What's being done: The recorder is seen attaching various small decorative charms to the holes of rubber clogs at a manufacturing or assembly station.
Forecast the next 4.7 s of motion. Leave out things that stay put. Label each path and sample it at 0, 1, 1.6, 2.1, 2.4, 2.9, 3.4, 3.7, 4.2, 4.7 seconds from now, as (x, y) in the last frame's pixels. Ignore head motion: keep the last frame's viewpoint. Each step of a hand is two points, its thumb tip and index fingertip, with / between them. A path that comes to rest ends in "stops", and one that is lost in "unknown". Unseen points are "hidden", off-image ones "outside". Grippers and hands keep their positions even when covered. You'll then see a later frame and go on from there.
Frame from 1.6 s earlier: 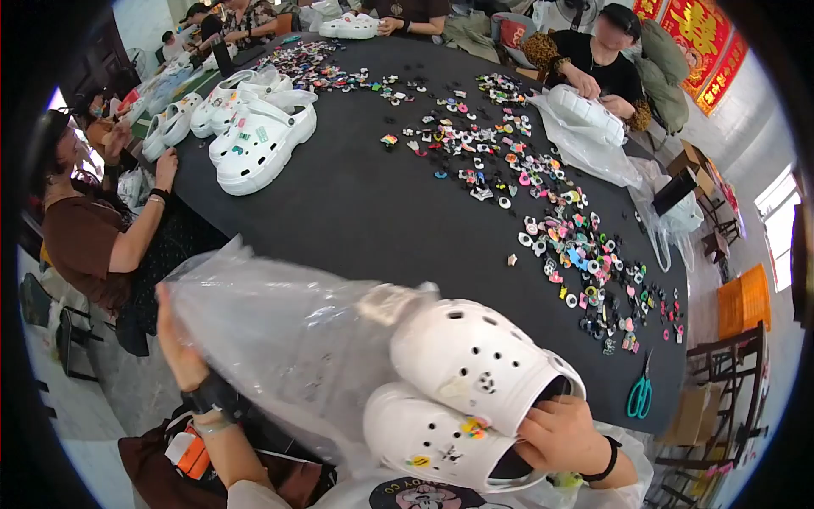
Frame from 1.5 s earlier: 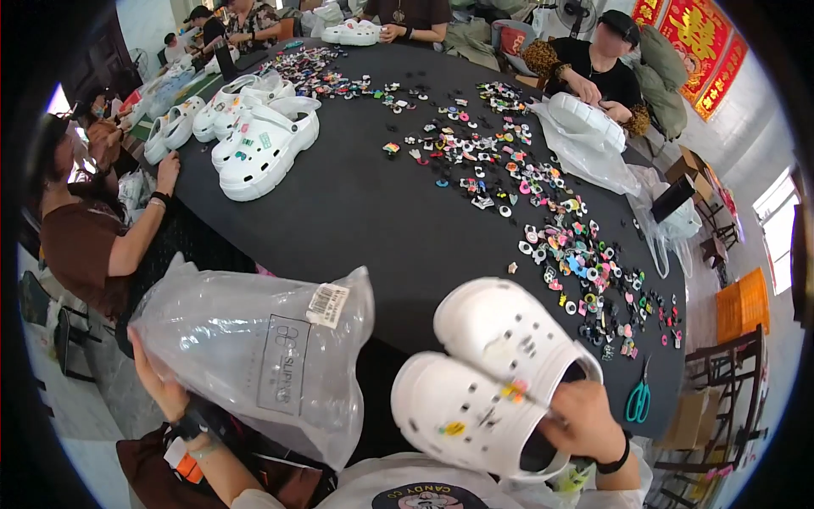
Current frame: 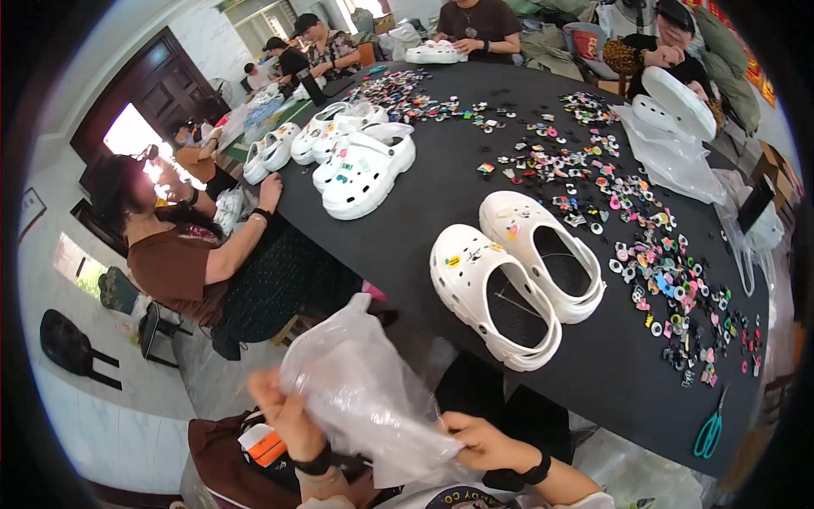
white clog with yellow charm: (490, 295) (490, 295) (490, 295) (490, 295) (490, 295) (490, 295) (480, 287) (462, 276) (479, 281) (472, 278)
white clog with lollipop charm: (541, 255) (541, 255) (541, 255) (541, 255) (541, 255) (541, 255) (541, 255) (537, 261) (564, 244) (559, 257)
clear plastic bag: (362, 394) (440, 381) (535, 337) (538, 309) (536, 305) (533, 309) (489, 293) (449, 292) (457, 289) (461, 283)
thin white string: (511, 300) (511, 300) (511, 300) (511, 300) (511, 300) (511, 300) (511, 300) (519, 300) (534, 298) (551, 297)
left hand: (307, 391)/(278, 370) (432, 391)/(415, 357) (491, 379)/(520, 355) (495, 354)/(515, 345) (493, 374)/(468, 323) (519, 349)/(498, 307) (482, 318)/(484, 292) (464, 325)/(460, 269) (453, 315)/(420, 267) (471, 324)/(469, 307)
right hand: (449, 455)/(429, 449) (456, 455)/(446, 429) (526, 394)/(516, 370) (511, 361)/(512, 342) (511, 343)/(502, 331) (547, 370)/(536, 338) (524, 363)/(542, 316) (472, 368)/(489, 329) (537, 305)/(546, 270) (601, 285)/(591, 283)

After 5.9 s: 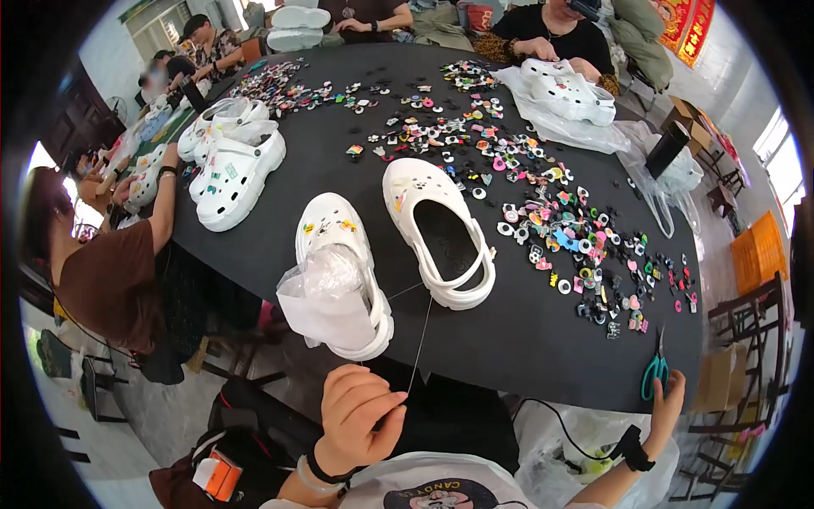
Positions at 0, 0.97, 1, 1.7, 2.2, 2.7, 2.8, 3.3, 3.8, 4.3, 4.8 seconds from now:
white clog with yellow charm: (341, 270) (341, 270) (341, 270) (341, 270) (341, 270) (341, 270) (341, 270) (341, 270) (341, 270) (355, 305) (404, 301)
clear plastic bag: (324, 293) (324, 293) (324, 293) (324, 293) (324, 293) (324, 293) (324, 293) (324, 293) (324, 293) (324, 293) (395, 265)
teal-handled scissors: (656, 369) (496, 408) (485, 411) (503, 384) hidden hidden hidden hidden (672, 364) stops
thin white string: (417, 356) (425, 368) (424, 368) (357, 390) (303, 449) hidden hidden hidden hidden hidden hidden
left hand: (398, 405)/(400, 400) (409, 421)/(409, 415) (407, 422)/(407, 417) (370, 441)/(367, 439) (278, 451)/(284, 450) outside outside outside (211, 353)/(195, 312) (344, 265)/(363, 256) (413, 234)/(424, 220)
right hand: (660, 380)/(674, 369) (518, 445)/(487, 392) (505, 451)/(462, 398) (515, 404)/(493, 362) (667, 351)/(675, 337) (665, 309)/(673, 303) (658, 295)/(665, 288) (667, 283)/(674, 274) (682, 369)/(696, 353) (680, 397)/(696, 381) (669, 405)/(683, 384)

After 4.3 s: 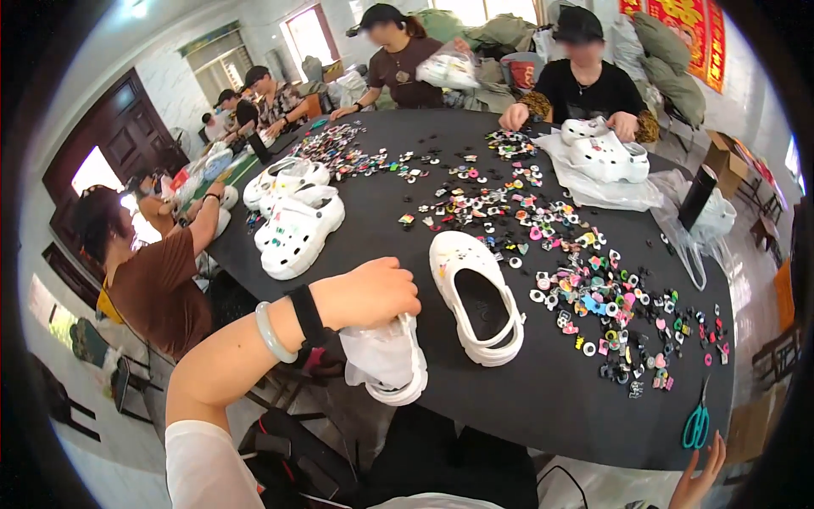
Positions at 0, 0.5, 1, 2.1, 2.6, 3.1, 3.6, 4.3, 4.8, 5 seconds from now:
white clog with yellow charm: (397, 356) (440, 356) (447, 283) (430, 294) stops
white clog with lollipop charm: (474, 295) (485, 302) (387, 344) (373, 312) stops
clear plastic bag: (374, 352) (429, 325) (399, 255) (403, 220) stops
left hand: (390, 321)/(408, 316) (451, 299)/(461, 287) (393, 296)/(412, 267) (385, 342)/(380, 299) (389, 343)/(383, 304) (393, 332)/(392, 304) (380, 335)/(375, 309) stops
right hand: (700, 451)/(718, 433) (692, 460)/(707, 438) (643, 458)/(658, 436) (483, 259)/(476, 241) (520, 260)/(510, 253) (600, 257)/(597, 248) (614, 278)/(605, 264) (577, 326)/(571, 314) (656, 280)/(656, 257) (679, 335)/(683, 314)

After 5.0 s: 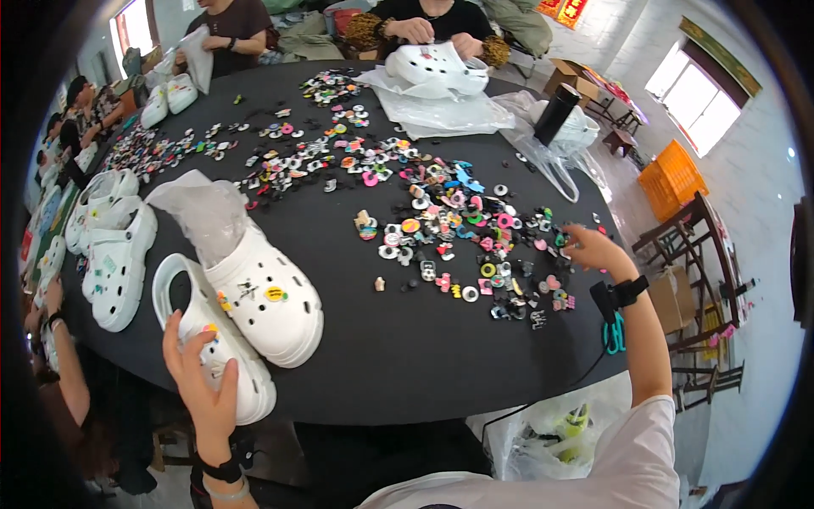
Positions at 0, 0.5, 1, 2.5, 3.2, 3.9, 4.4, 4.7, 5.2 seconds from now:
pile of colorful charms: (460, 229) (455, 224) (439, 217) (439, 212) (438, 214) (426, 213) (436, 212) (437, 210) (450, 215)
left hand: (226, 364)/(208, 339) (222, 364)/(205, 337) (221, 364)/(203, 335) (214, 360)/(196, 334) (211, 358)/(191, 329) (212, 362)/(194, 335) (215, 363)/(199, 335) (218, 363)/(201, 334) (224, 364)/(204, 339)
right hand: (562, 251)/(560, 229) (486, 246)/(476, 212) (463, 219)/(451, 206) (594, 220)/(594, 215) (520, 242)/(519, 209) (552, 224)/(548, 213) (489, 201)/(480, 182) (479, 192)/(473, 188) (486, 201)/(482, 191)

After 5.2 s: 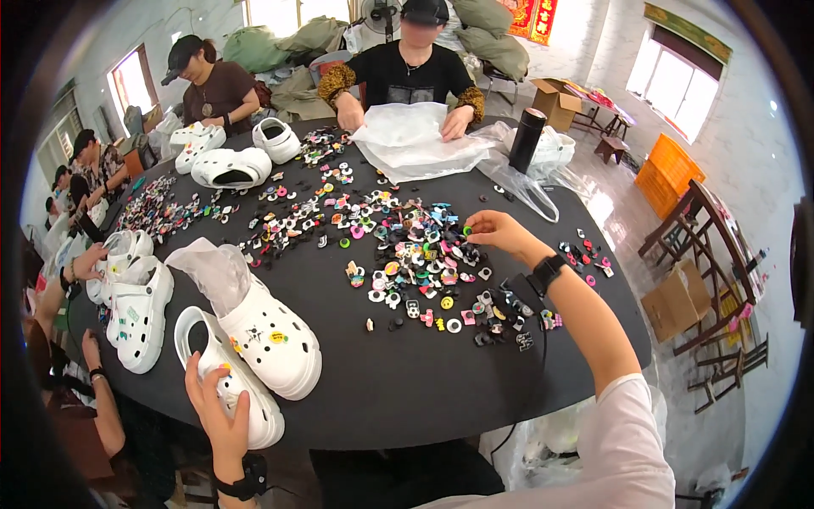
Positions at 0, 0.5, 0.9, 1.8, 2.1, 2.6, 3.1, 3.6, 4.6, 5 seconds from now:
pile of colorful charms: (420, 255) (420, 255) (420, 255) (420, 255) (436, 266) (431, 266) (431, 264) (419, 248) stops
small green ring charm: (467, 230) (461, 255) (433, 244) hidden hidden hidden hidden hidden hidden hidden
small pink charm: hidden hidden hidden hidden hidden hidden hidden hidden (430, 302) (378, 336)
left hand: (240, 398)/(222, 376) (243, 396)/(225, 374) (242, 393)/(225, 372) (232, 396)/(216, 371) (233, 395)/(217, 371) (236, 395)/(220, 370) (234, 396)/(217, 371) (238, 396)/(220, 371) (221, 391)/(199, 356) (195, 395)/(185, 362)
right hand: (468, 236)/(464, 228) (467, 252)/(461, 263) (442, 248)/(436, 241) (582, 325)/(579, 287) (535, 334)/(536, 283) (463, 254)/(456, 231) (497, 330)/(474, 317) (457, 275)/(433, 263) (432, 307)/(426, 294) (377, 341)/(374, 331)

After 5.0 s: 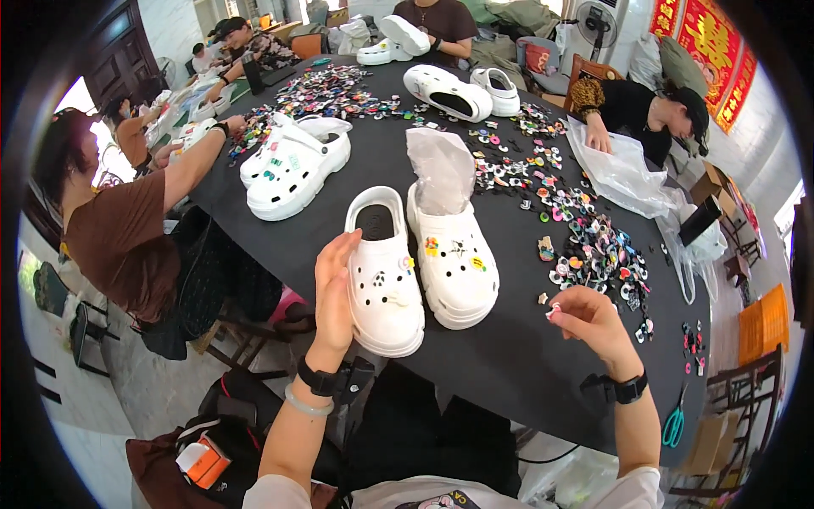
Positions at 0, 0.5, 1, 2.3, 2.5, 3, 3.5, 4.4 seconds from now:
small pink charm: (555, 312) (466, 305) (427, 348) (365, 292) (365, 296) (366, 293) (357, 286) (348, 286)
left hand: (342, 270)/(346, 234) (363, 321)/(354, 300) (418, 356)/(414, 348) (367, 289)/(349, 264) (372, 290)/(347, 267) (371, 295)/(337, 230) (356, 296)/(362, 266) (349, 294)/(372, 233)
right hand: (553, 316)/(553, 306) (471, 311)/(460, 298) (434, 356)/(422, 336) (427, 356)/(416, 341) (423, 356)/(416, 342) (419, 361)/(418, 342) (416, 360)/(413, 341) (410, 357)/(404, 341)

